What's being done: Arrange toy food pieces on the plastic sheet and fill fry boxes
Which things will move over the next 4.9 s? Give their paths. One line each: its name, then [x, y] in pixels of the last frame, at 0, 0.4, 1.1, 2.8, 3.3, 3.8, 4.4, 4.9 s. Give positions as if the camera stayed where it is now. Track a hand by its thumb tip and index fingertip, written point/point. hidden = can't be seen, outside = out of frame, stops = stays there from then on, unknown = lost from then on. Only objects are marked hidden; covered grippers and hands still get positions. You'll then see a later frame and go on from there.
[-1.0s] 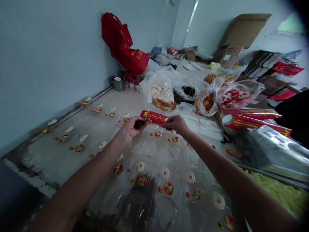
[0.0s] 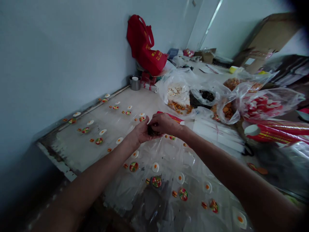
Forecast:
handful of small dark brown toy food pieces: [152, 131] [131, 121] [140, 125] [120, 123] [121, 125] [122, 121] [105, 116] [108, 119]
left hand: [149, 117]/[160, 121] [130, 113]/[139, 114] [138, 115]/[145, 117] [123, 117]/[125, 114] [125, 116]/[125, 114] [124, 113]/[124, 110] [99, 106]/[111, 106] [110, 113]/[112, 110]
right hand: [153, 127]/[148, 128] [161, 122]/[158, 121] [147, 121]/[143, 120] [148, 115]/[143, 114] [127, 117]/[124, 113] [129, 110]/[128, 109] [131, 109]/[130, 107] [118, 107]/[119, 107]

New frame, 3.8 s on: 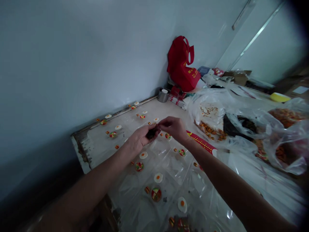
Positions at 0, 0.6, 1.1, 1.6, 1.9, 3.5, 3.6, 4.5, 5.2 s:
handful of small dark brown toy food pieces: [151, 133] [136, 124] [137, 128] [129, 119] [128, 121] [131, 121] [123, 118] [106, 126] [101, 128]
left hand: [154, 125]/[155, 123] [133, 113]/[143, 115] [140, 122]/[143, 119] [127, 110]/[134, 111] [126, 111]/[133, 112] [134, 113]/[134, 111] [126, 111]/[127, 108] [107, 120]/[112, 117] [105, 121]/[105, 117]
right hand: [162, 124]/[160, 123] [159, 121]/[158, 119] [149, 119]/[149, 118] [150, 114]/[147, 115] [148, 113]/[148, 113] [133, 111]/[133, 110] [141, 99]/[141, 99] [140, 106]/[138, 105] [136, 105]/[140, 108]

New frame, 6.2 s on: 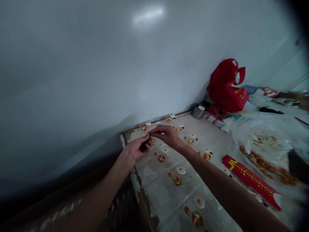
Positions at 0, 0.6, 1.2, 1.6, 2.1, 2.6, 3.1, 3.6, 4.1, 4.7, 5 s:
handful of small dark brown toy food pieces: [144, 146] [132, 153] [128, 147] [138, 143] [144, 145] [143, 150] [141, 153] [156, 145] [155, 148] [160, 151] [176, 163]
left hand: [149, 135]/[150, 136] [135, 146]/[138, 141] [132, 137]/[132, 137] [142, 132]/[143, 133] [143, 137]/[149, 135] [143, 140]/[151, 140] [137, 141]/[146, 141] [156, 139]/[159, 138] [153, 140]/[155, 138] [156, 141]/[162, 140] [176, 153]/[182, 152]
right hand: [152, 135]/[149, 133] [158, 127]/[159, 127] [150, 126]/[154, 128] [144, 129]/[143, 126] [159, 138]/[159, 137] [162, 137]/[160, 137] [162, 142]/[161, 142] [164, 149]/[160, 147] [173, 157]/[170, 157] [171, 149]/[172, 149] [186, 169]/[180, 165]

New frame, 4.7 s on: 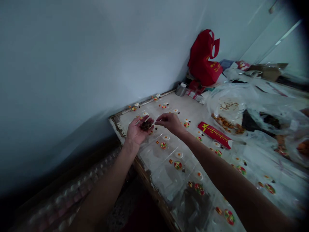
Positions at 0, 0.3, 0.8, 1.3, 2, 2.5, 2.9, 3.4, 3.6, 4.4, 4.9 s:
handful of small dark brown toy food pieces: [146, 125] [160, 132] [178, 157] [162, 167] [148, 152] [161, 158] [171, 165] [167, 166] [164, 165] [172, 166] [187, 172]
small dark brown toy food piece: hidden hidden hidden [190, 152] [170, 140] stops
left hand: [141, 118]/[147, 117] [159, 125]/[164, 123] [181, 149]/[182, 145] [164, 160]/[167, 154] [149, 147]/[151, 141] [157, 148]/[165, 146] [171, 156]/[175, 152] [168, 158]/[172, 154] [167, 158]/[170, 154] [170, 154]/[179, 155] [190, 162]/[196, 160]
right hand: [155, 123]/[156, 123] [167, 134]/[163, 132] [183, 157]/[182, 157] [189, 152]/[189, 151] [172, 141]/[171, 142] [171, 145]/[172, 143] [179, 159]/[177, 157] [190, 161]/[187, 161] [190, 161]/[185, 162] [191, 161]/[187, 159] [213, 167]/[211, 166]

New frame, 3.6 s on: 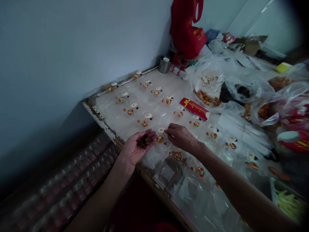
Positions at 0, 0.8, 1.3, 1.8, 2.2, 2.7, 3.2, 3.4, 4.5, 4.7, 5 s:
handful of small dark brown toy food pieces: [144, 141] [151, 140] [164, 143] [170, 156] [169, 156] [183, 172] [193, 166] [191, 165] [222, 186] [219, 189] [217, 187]
small dark brown toy food piece: hidden hidden [186, 135] [185, 149] [185, 144] stops
small dark brown toy food piece: hidden hidden hidden hidden hidden hidden hidden hidden [240, 180] [237, 177] [233, 175]
left hand: [146, 134]/[150, 131] [148, 130]/[158, 129] [167, 134]/[172, 131] [173, 148]/[178, 145] [171, 146]/[178, 146] [190, 164]/[197, 161] [198, 158]/[203, 155] [196, 158]/[201, 155] [227, 175]/[236, 179] [228, 181]/[233, 180] [225, 180]/[231, 179]
right hand: [169, 135]/[165, 136] [169, 133]/[166, 132] [186, 135]/[186, 135] [187, 149]/[184, 150] [186, 145]/[190, 145] [195, 178]/[189, 171] [210, 162]/[207, 162] [206, 159]/[208, 160] [242, 184]/[238, 184] [240, 181]/[235, 182] [234, 176]/[233, 175]

